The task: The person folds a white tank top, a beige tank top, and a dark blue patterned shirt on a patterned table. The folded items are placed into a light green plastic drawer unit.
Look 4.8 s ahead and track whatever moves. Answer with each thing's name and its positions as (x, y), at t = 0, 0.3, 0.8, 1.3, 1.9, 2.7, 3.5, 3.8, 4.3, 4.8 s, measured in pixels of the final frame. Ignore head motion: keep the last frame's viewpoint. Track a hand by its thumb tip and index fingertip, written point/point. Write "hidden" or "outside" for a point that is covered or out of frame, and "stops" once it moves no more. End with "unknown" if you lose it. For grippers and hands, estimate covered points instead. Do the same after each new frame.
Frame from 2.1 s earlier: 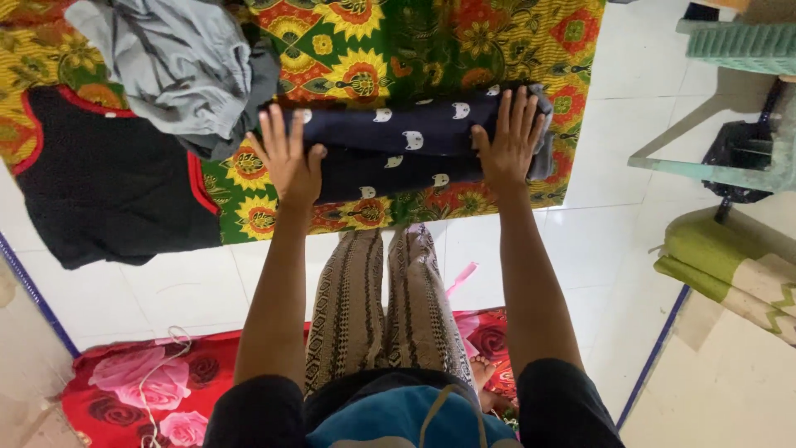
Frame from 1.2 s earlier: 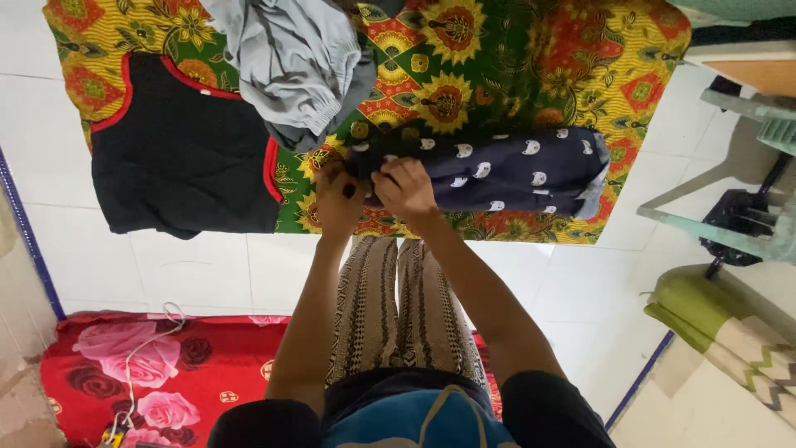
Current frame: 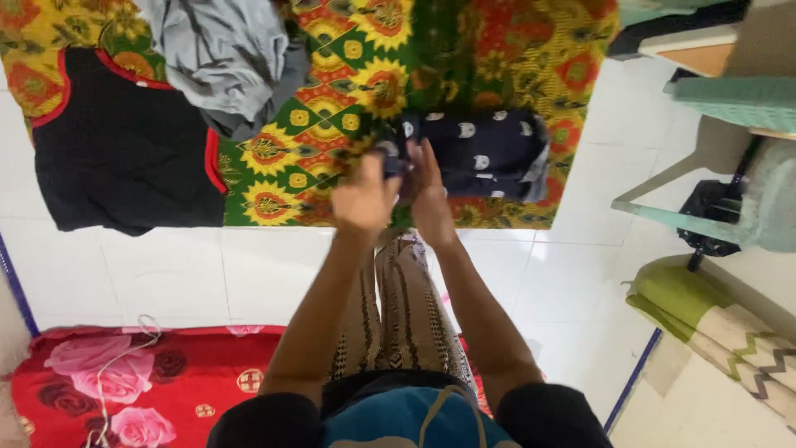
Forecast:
dark blue patterned shirt: (458, 156) (463, 163) (458, 168) (469, 177) (534, 195) (518, 194) (523, 185) (514, 184) (555, 217) outside
left hand: (398, 176)/(376, 158) (421, 163)/(420, 153) (426, 169)/(417, 138) (375, 167)/(367, 150) (565, 236)/(576, 196) (558, 227)/(561, 190) (529, 177)/(537, 140) (532, 171)/(516, 126) (572, 205)/(552, 192) outside
right hand: (427, 179)/(427, 141) (465, 160)/(440, 153) (446, 162)/(431, 157) (410, 190)/(433, 155) (593, 197)/(558, 182) (551, 189)/(545, 183) (539, 190)/(550, 182) (518, 212)/(511, 210) (574, 212)/(567, 209) outside

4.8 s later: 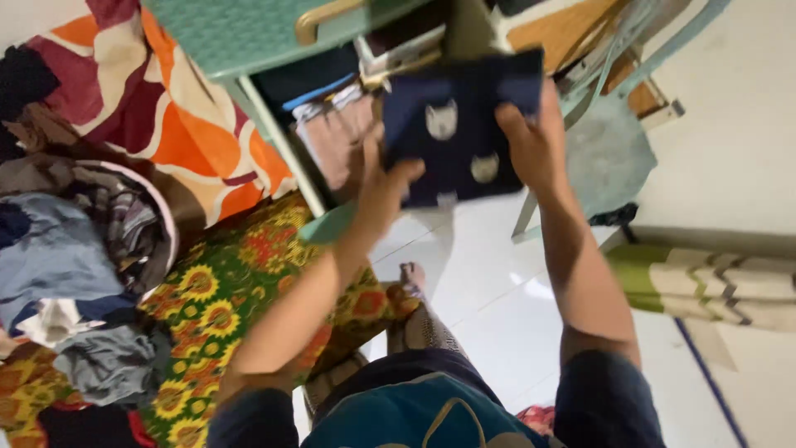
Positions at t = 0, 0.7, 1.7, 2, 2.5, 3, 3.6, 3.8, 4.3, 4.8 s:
dark blue patterned shirt: (463, 128) (427, 94) (344, 192) stops
black tank top with red trim: (81, 427) (81, 427) (81, 427) (81, 427) (81, 427) outside (143, 388) (160, 381) (200, 345) (183, 352)
left hand: (418, 165)/(386, 131) (400, 115)/(381, 120) (250, 258)/(236, 245) (187, 396)/(181, 387) (146, 444)/(147, 439) (172, 443)/(162, 444) (71, 429)/(65, 427) (47, 434)/(43, 428) (209, 388)/(162, 384) (202, 382)/(179, 387)
right hand: (501, 109)/(508, 78) (437, 83)/(440, 94) (283, 232)/(270, 232) (185, 377)/(172, 381) (171, 396)/(161, 396) (186, 410)/(188, 404) (156, 434)/(153, 401) (161, 408)/(150, 379) (187, 362)/(208, 346) (178, 379)/(187, 366)

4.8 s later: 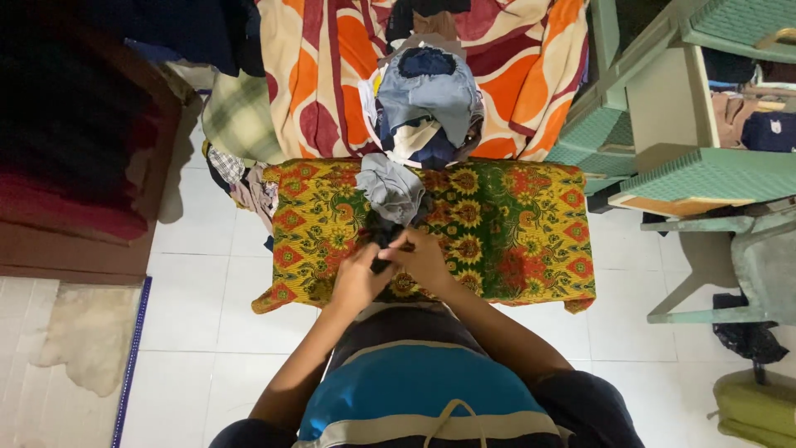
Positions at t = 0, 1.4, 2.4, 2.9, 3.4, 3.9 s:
black tank top with red trim: (392, 239) (382, 226) (395, 269) (328, 218) (320, 228) (314, 217)
left hand: (392, 267)/(378, 258) (335, 194)/(333, 198) (395, 248)/(402, 247) (224, 224)/(228, 221) (284, 233)/(266, 221) (453, 212)/(463, 192)
right hand: (385, 251)/(392, 248) (419, 183)/(419, 184) (391, 215)/(390, 209) (421, 198)/(424, 194) (430, 221)/(423, 221) (643, 229)/(678, 227)

